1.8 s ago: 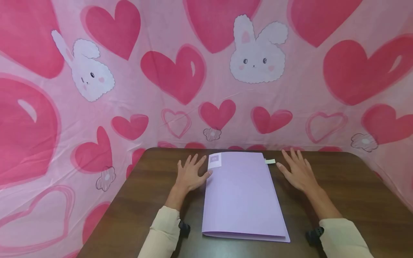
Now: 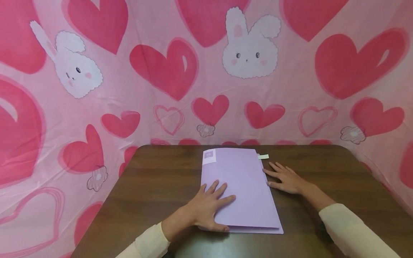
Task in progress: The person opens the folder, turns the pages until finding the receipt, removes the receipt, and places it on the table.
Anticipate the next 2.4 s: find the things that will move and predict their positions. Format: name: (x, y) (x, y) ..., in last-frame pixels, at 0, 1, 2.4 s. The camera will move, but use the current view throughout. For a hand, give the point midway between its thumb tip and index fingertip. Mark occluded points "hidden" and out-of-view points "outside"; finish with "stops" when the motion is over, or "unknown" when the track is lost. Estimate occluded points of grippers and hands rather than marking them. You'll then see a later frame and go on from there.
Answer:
purple folder: (237, 189) (241, 172) (235, 163)
left hand: (233, 215) (235, 196) (249, 195)

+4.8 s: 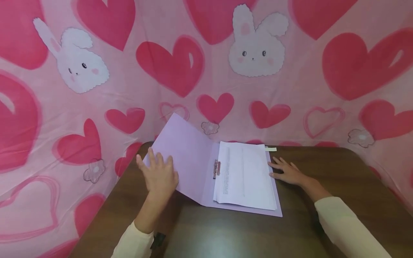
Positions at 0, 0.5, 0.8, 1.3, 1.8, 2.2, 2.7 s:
left hand: (171, 166) (195, 182) (212, 190) (224, 192) (226, 194) unknown

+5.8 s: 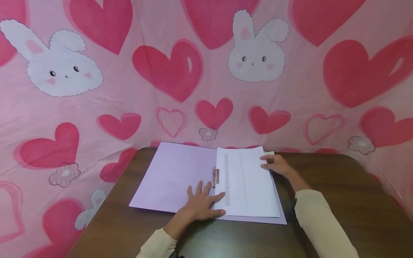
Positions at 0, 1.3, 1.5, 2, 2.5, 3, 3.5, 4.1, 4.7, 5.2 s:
white page with a narrow table: (245, 181) (244, 181) (245, 180) (244, 173) (238, 169) (229, 161) (216, 175) (206, 168) (199, 173) (197, 177)
left hand: (226, 204) (225, 204) (225, 204) (225, 201) (229, 174) (235, 151) (223, 150) (203, 157) (185, 168) (184, 179)
right hand: (262, 163) (264, 174) (265, 173) (261, 163) (249, 152) (235, 148) (230, 148) (240, 171) (256, 177) (260, 177)

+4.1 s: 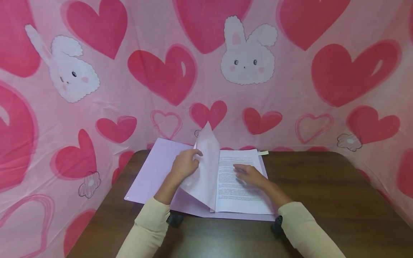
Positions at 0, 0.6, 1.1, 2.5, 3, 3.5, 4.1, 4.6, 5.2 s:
white page with a narrow table: (202, 169) (195, 174) (193, 178) stops
white page with dense text: (242, 182) (242, 182) (242, 182) (242, 182) (242, 182) (242, 182) (242, 182) (226, 169) (230, 168)
left hand: (198, 159) (181, 169) (180, 181) (212, 190) (220, 196) stops
right hand: (235, 171) (250, 176) (254, 176) (254, 176) (254, 176) (255, 161) (254, 153) stops

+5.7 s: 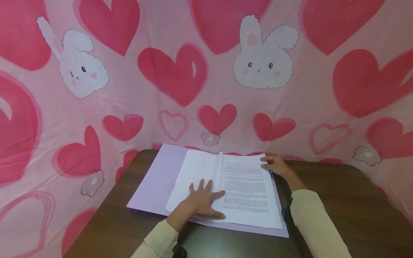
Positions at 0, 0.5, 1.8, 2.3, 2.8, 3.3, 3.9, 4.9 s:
white page with dense text: (247, 188) (248, 189) (249, 189) (250, 189) (250, 187) (251, 182) (246, 177) (241, 175)
right hand: (262, 163) (262, 169) (266, 181) (267, 185) (268, 181) (266, 172) (259, 162) (245, 149)

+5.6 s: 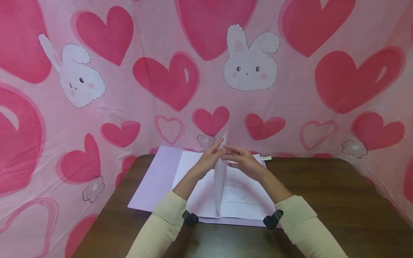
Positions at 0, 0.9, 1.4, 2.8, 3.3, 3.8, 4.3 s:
white page with dense text: (221, 173) (204, 175) (200, 178) (196, 183) stops
left hand: (225, 145) (201, 154) (191, 163) (183, 182) (187, 183) (200, 186) (210, 190)
right hand: (227, 151) (233, 178) (240, 183) (259, 181) (260, 181) unknown

